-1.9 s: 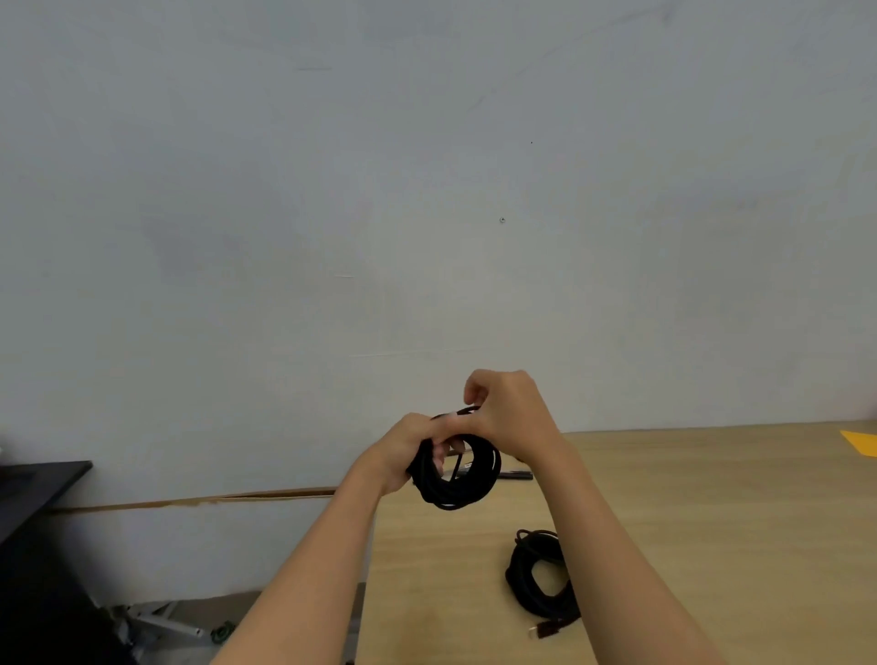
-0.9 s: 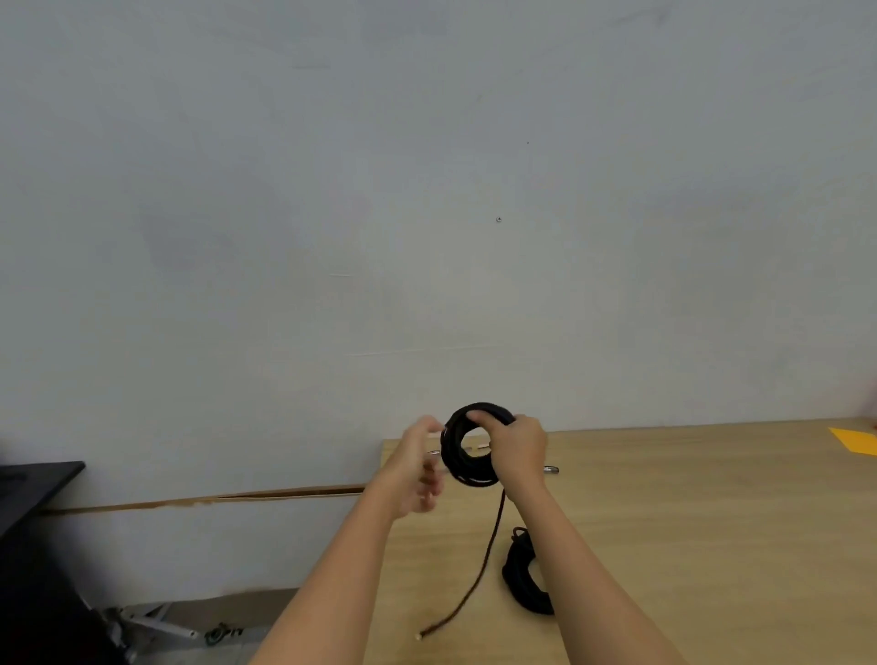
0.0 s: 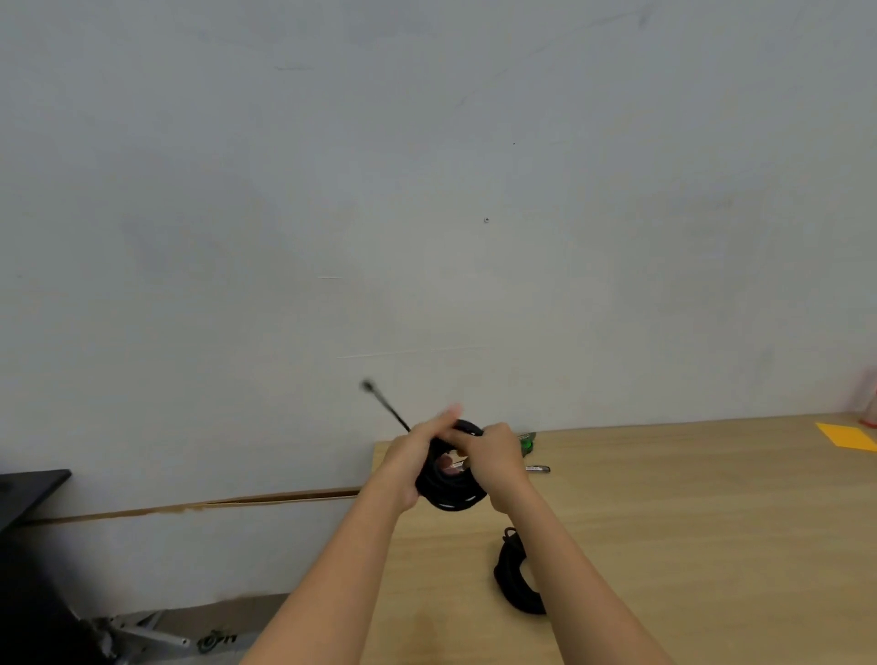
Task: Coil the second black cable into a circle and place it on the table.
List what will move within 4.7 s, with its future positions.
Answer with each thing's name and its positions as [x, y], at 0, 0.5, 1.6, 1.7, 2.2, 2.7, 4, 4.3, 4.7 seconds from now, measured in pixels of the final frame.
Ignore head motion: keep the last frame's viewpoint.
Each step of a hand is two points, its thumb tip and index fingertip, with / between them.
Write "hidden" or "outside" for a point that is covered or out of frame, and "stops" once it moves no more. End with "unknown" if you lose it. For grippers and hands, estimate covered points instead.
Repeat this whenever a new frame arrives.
coiled black cable: [454, 466] [437, 492] [415, 475] [418, 469] [418, 463] [422, 453] [426, 459] [430, 456] [433, 457]
left hand: [460, 403]/[463, 436] [463, 464]/[441, 477] [435, 446]/[424, 456] [436, 438]/[422, 450] [435, 426]/[428, 438] [425, 405]/[426, 425] [435, 410]/[433, 425] [438, 411]/[437, 425] [441, 414]/[434, 430]
right hand: [442, 429]/[460, 449] [433, 463]/[423, 479] [469, 467]/[459, 465] [460, 456]/[453, 459] [452, 424]/[448, 425] [453, 421]/[448, 418] [455, 438]/[464, 452] [465, 440]/[473, 444] [464, 438]/[465, 455]

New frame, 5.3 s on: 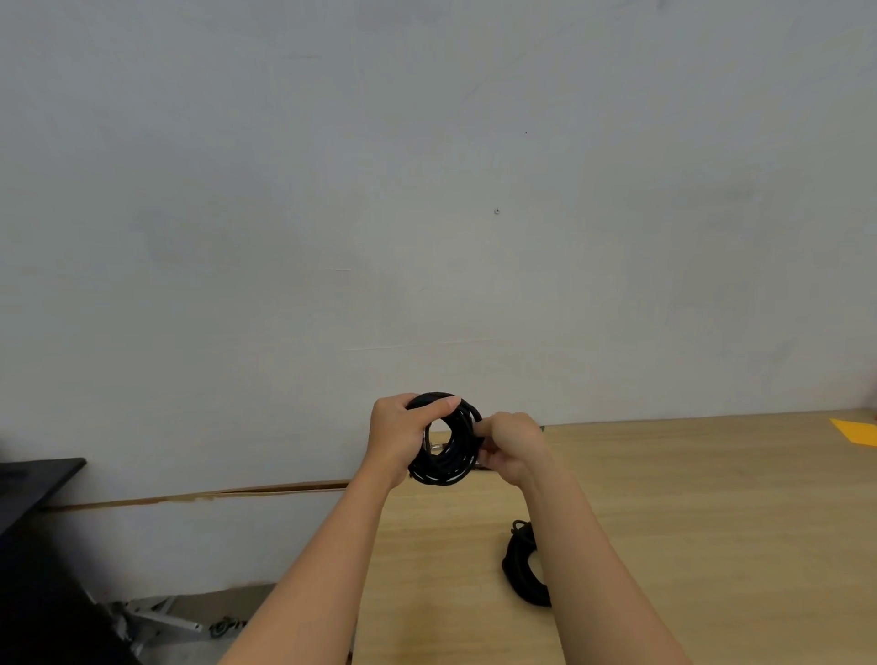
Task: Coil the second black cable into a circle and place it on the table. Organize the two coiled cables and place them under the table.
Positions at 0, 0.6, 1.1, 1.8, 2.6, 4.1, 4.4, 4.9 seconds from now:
coiled black cable: [443, 439] [437, 442] [421, 453] [414, 472] [445, 467] [321, 560] [296, 634] [356, 652]
left hand: [458, 399]/[449, 411] [447, 407]/[443, 413] [439, 419]/[426, 430] [440, 440]/[413, 453] [449, 418]/[456, 433] [309, 533]/[326, 521] [288, 607]/[309, 588] [340, 638]/[359, 617]
right hand: [475, 441]/[467, 430] [475, 413]/[476, 416] [482, 423]/[475, 430] [471, 441]/[468, 459] [465, 409]/[455, 428] [325, 527]/[345, 537] [306, 616]/[328, 608] [352, 644]/[387, 638]

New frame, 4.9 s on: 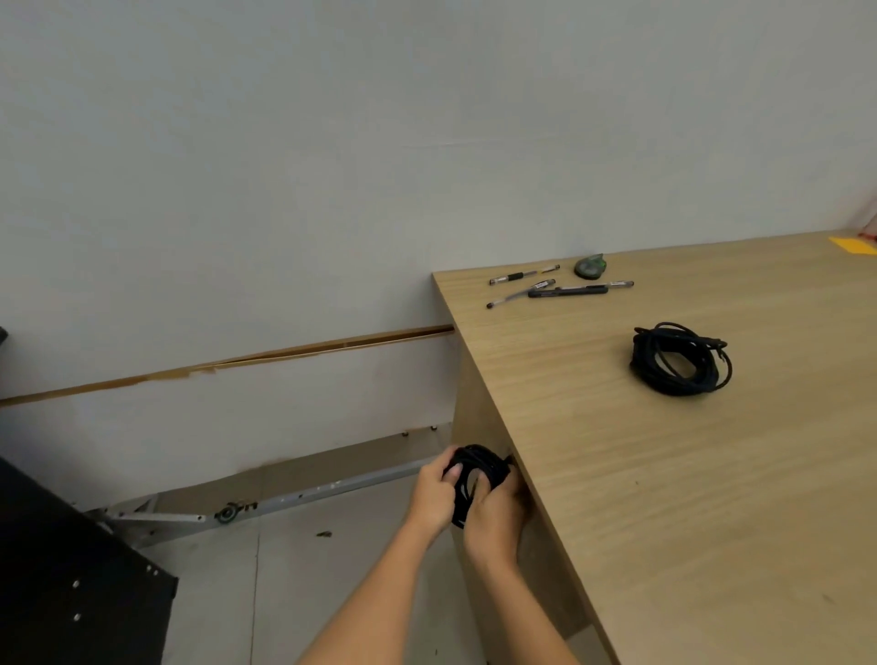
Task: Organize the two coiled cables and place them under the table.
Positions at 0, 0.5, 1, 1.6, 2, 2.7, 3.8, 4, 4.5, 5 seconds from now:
coiled black cable: [476, 480] [484, 486] [487, 486] [487, 479] [486, 481] [497, 468] stops
coiled black cable: [680, 359] [680, 359] [680, 359] [680, 359] [680, 359] [668, 351] [658, 391] [639, 387] [466, 399] [425, 495]
left hand: [454, 471]/[462, 451] [472, 452]/[478, 442] [469, 453]/[475, 445] [470, 461]/[472, 470] [462, 464]/[468, 466] [585, 331]/[596, 355] [662, 385]/[656, 376] [640, 380]/[641, 365] [453, 413]/[465, 381] [417, 483]/[418, 488]
right hand: [479, 470]/[504, 461] [498, 472]/[510, 453] [493, 471]/[505, 452] [492, 470]/[507, 451] [493, 479]/[518, 455] [715, 322]/[737, 342] [683, 389]/[698, 380] [671, 383]/[672, 367] [526, 346]/[507, 368] [432, 441]/[453, 451]

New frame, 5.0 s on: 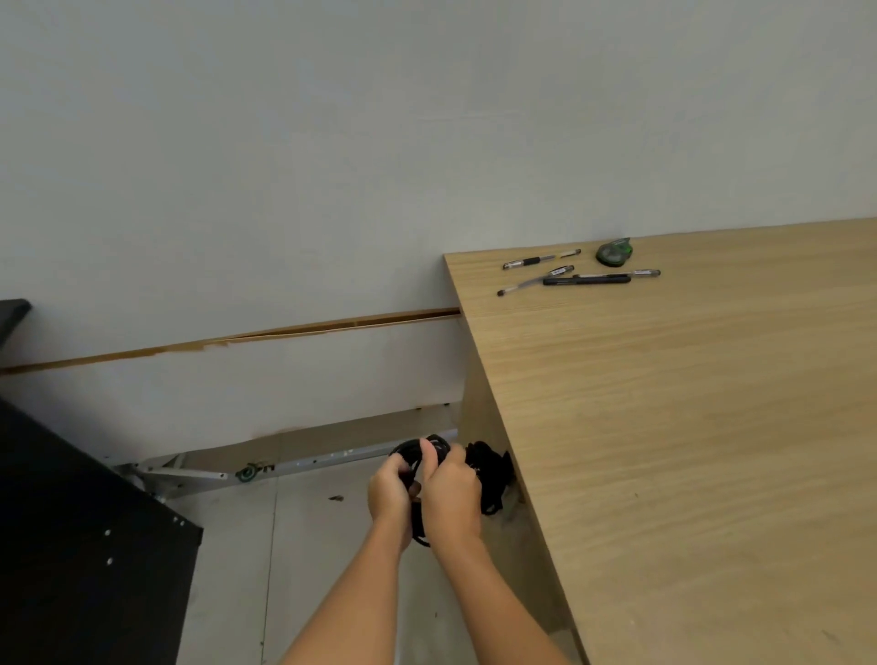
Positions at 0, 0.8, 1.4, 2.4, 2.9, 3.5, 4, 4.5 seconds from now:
coiled black cable: [423, 483] [463, 474] [474, 470] [483, 477] [484, 476] [477, 480] [471, 479] [468, 485]
left hand: [414, 473]/[414, 478] [443, 423]/[456, 464] [460, 420]/[466, 461] [472, 423]/[480, 442] [486, 430]/[488, 436] [466, 431]/[447, 438] [458, 433]/[454, 442] [461, 445]/[447, 450]
right hand: [429, 434]/[452, 443] [455, 445]/[482, 453] [478, 459]/[499, 445] [496, 486]/[514, 470] [497, 483]/[508, 464] [483, 474]/[487, 463] [461, 502]/[490, 465] [474, 496]/[491, 474]

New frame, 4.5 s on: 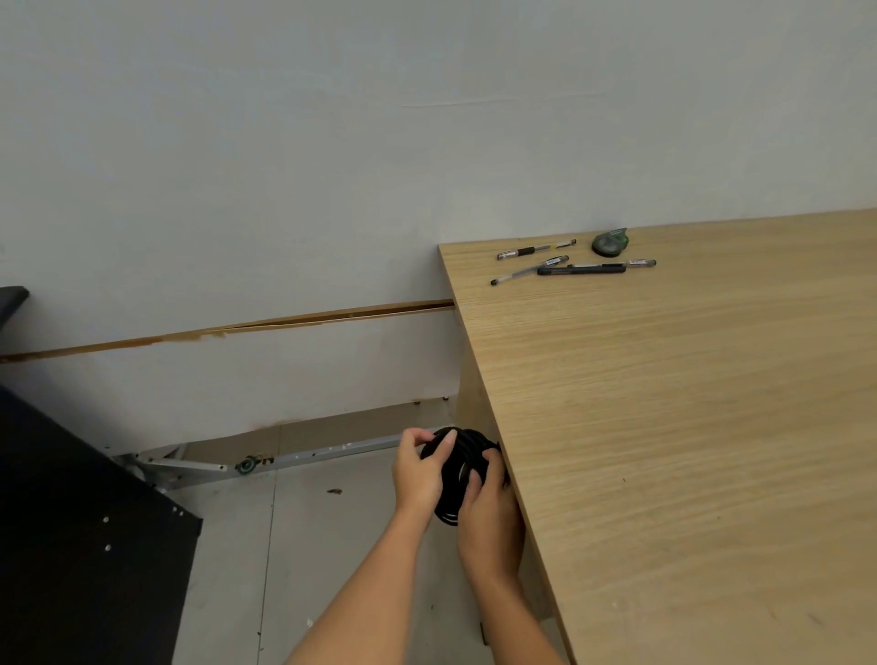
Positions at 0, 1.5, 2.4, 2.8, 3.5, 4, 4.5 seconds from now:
left hand: [451, 432]/[438, 437] [477, 456]/[478, 462] [462, 462]/[469, 463] [441, 473]/[441, 437] [436, 465]/[436, 438] [437, 466]/[433, 446] [426, 471]/[433, 446]
right hand: [463, 483]/[481, 460] [488, 456]/[493, 436] [443, 544]/[468, 467] [460, 469]/[488, 432] [455, 470]/[492, 440] [454, 477]/[493, 442] [475, 498]/[496, 461]

